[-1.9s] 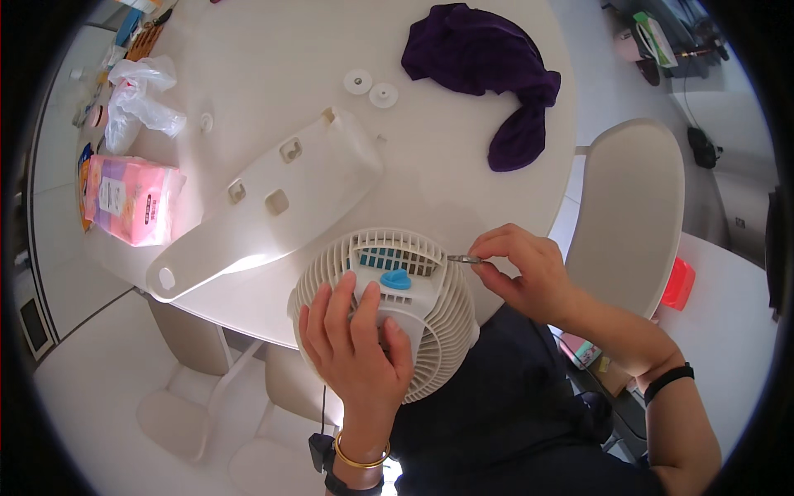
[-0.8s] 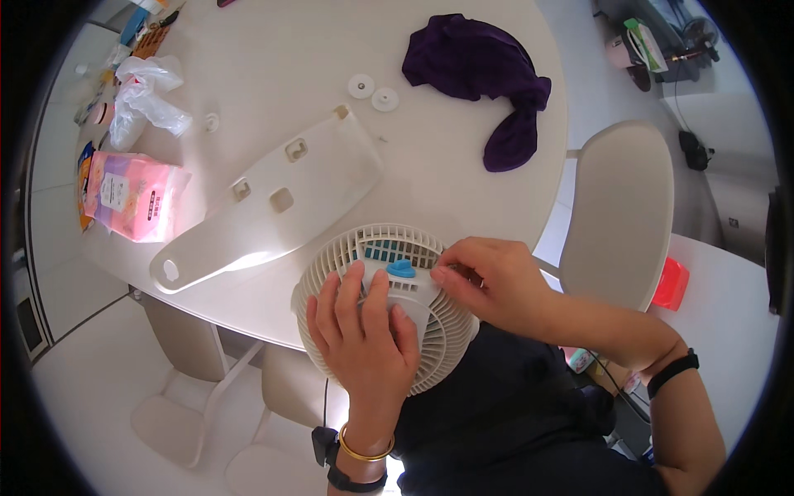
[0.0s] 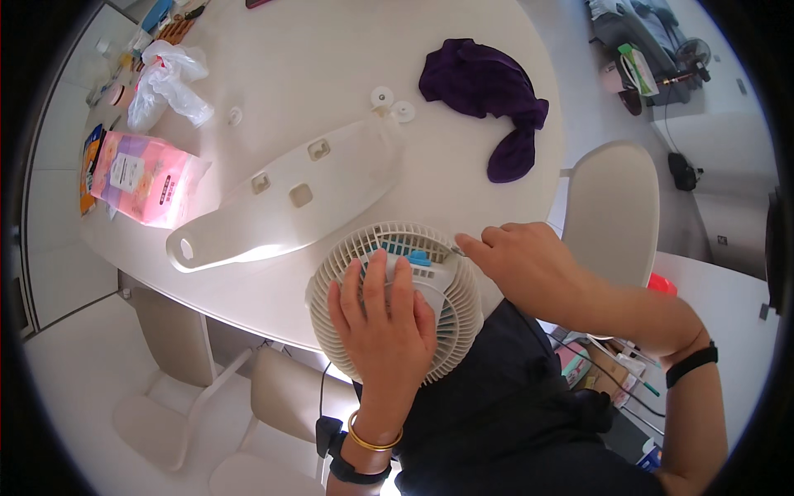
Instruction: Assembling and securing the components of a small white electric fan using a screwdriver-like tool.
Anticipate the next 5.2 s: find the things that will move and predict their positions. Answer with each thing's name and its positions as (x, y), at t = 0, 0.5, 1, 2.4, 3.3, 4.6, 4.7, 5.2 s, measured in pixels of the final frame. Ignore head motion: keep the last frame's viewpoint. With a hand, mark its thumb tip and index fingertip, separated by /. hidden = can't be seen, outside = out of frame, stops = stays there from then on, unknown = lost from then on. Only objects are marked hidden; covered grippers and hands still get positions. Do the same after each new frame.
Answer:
L-shaped metal screwdriver: (459, 252) (456, 253) (462, 256) (471, 247) (477, 223) (469, 159) stops
right hand: (486, 265)/(480, 247) (472, 266)/(463, 242) (468, 266)/(464, 251) (466, 254)/(466, 242) (493, 230)/(478, 219) (451, 242)/(457, 242) (454, 246)/(459, 244) (456, 247)/(455, 239)

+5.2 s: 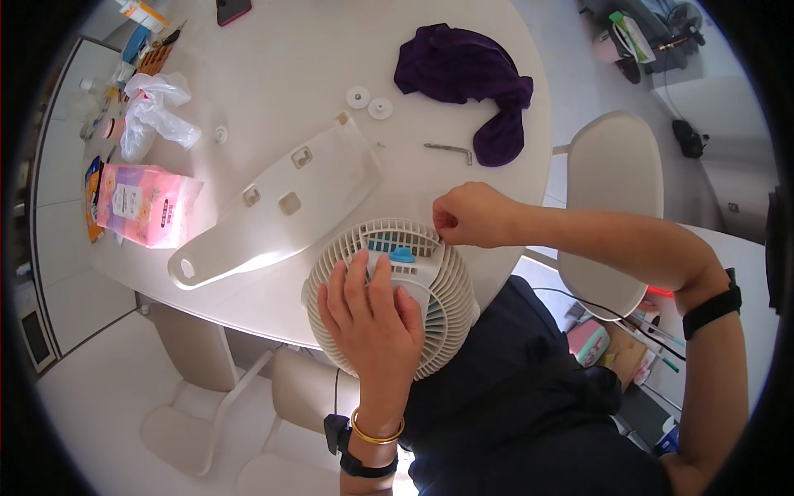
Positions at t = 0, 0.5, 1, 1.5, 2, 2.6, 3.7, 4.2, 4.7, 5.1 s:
white round fan head with blue knob: (391, 299) (391, 299) (389, 302) (404, 315) (490, 304) (403, 321) (395, 286) stops
L-shaped metal screwdriver: (450, 148) (450, 148) (450, 148) (450, 148) (450, 148) (450, 148) (448, 147) (468, 201) (441, 216) (438, 218)
left hand: (395, 292)/(382, 261) (396, 290)/(381, 260) (287, 330)/(279, 316) (389, 404)/(311, 346) (577, 353)/(596, 319) (312, 381)/(304, 335) (438, 308)/(433, 283) (438, 297)/(431, 270) unknown
right hand: (448, 238)/(446, 230) (444, 237)/(447, 233) (447, 226)/(437, 226) (460, 221)/(434, 232) (433, 206)/(408, 228) (461, 219)/(446, 250) (459, 158)/(466, 146) (487, 226)/(476, 218) (466, 238)/(457, 231) (454, 244)/(445, 236)

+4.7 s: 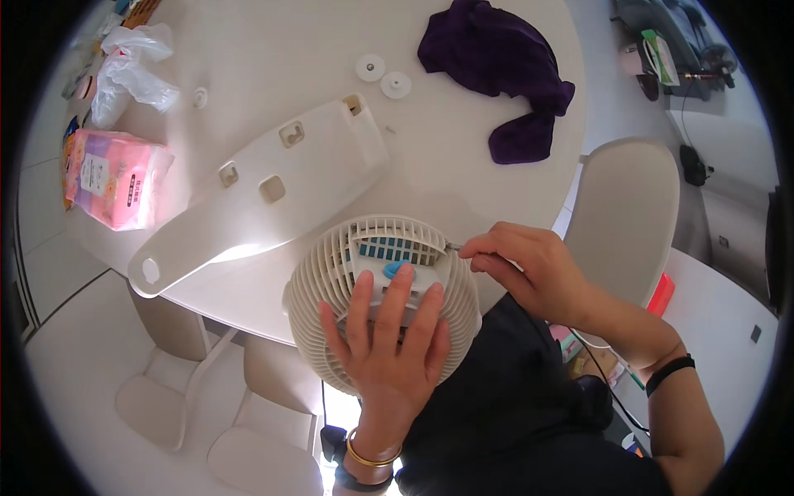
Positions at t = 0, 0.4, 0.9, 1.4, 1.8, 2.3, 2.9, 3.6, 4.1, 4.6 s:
L-shaped metal screwdriver: (463, 249) (460, 252) (481, 244) (471, 255) (487, 256) (485, 236) (479, 253) (481, 212) (467, 229) (467, 219)
right hand: (478, 263)/(469, 253) (464, 268)/(456, 258) (460, 254)/(473, 244) (467, 266)/(458, 244) (483, 260)/(479, 250) (474, 263)/(466, 241) (473, 260)/(468, 242) (464, 225)/(461, 216) (457, 238)/(456, 232) (449, 239)/(452, 236)

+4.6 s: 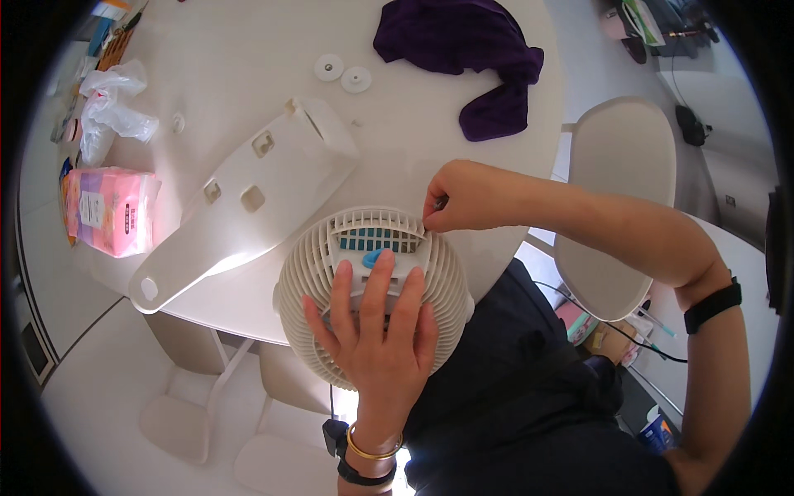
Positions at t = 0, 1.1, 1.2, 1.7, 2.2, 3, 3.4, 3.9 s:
L-shaped metal screwdriver: (440, 202) (487, 227) (478, 225) (450, 222) (434, 233) (451, 246) (446, 250) (441, 254)
left hand: (420, 307)/(417, 278) (413, 312)/(398, 275) stops
right hand: (431, 225)/(435, 221) (450, 189)/(440, 207) (454, 186)/(447, 205) (465, 226)/(463, 214) (457, 249)/(445, 236) (453, 254)/(464, 242) (447, 259)/(430, 231) (443, 271)/(440, 249)

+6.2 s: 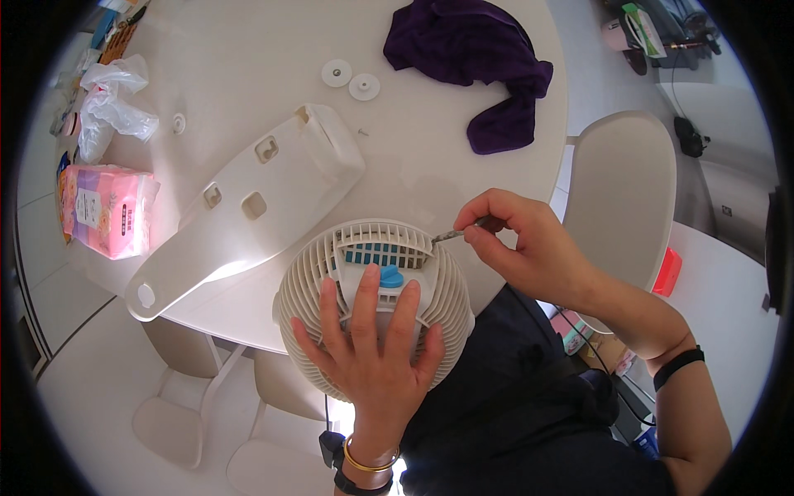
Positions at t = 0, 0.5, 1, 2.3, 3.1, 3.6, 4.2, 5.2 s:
L-shaped metal screwdriver: (459, 232) (457, 240) (461, 238) (464, 235) (476, 216) (466, 228) hidden (446, 225)
right hand: (470, 236)/(464, 224) (468, 247)/(462, 241) (466, 237)/(456, 212) (466, 246)/(461, 231) (454, 246)/(443, 238) (444, 240)/(441, 234) (432, 240)/(439, 240) (465, 217)/(476, 213)

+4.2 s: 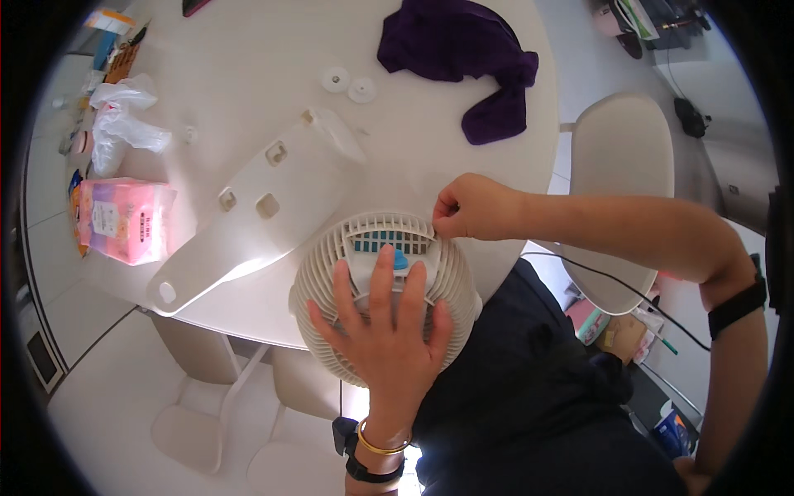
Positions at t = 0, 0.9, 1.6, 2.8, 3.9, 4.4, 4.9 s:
L-shaped metal screwdriver: hidden (449, 215) (443, 232) (429, 247) (449, 247) (454, 231) hidden
left hand: (432, 302)/(416, 270) (427, 313)/(376, 287) (423, 316)/(375, 293) (423, 322)/(369, 298) stops
right hand: (437, 232)/(445, 231) (466, 207)/(476, 203) (448, 239)/(459, 228) (436, 255)/(433, 243) (451, 261)/(439, 240) (471, 239)/(452, 223) (471, 247)/(449, 233)

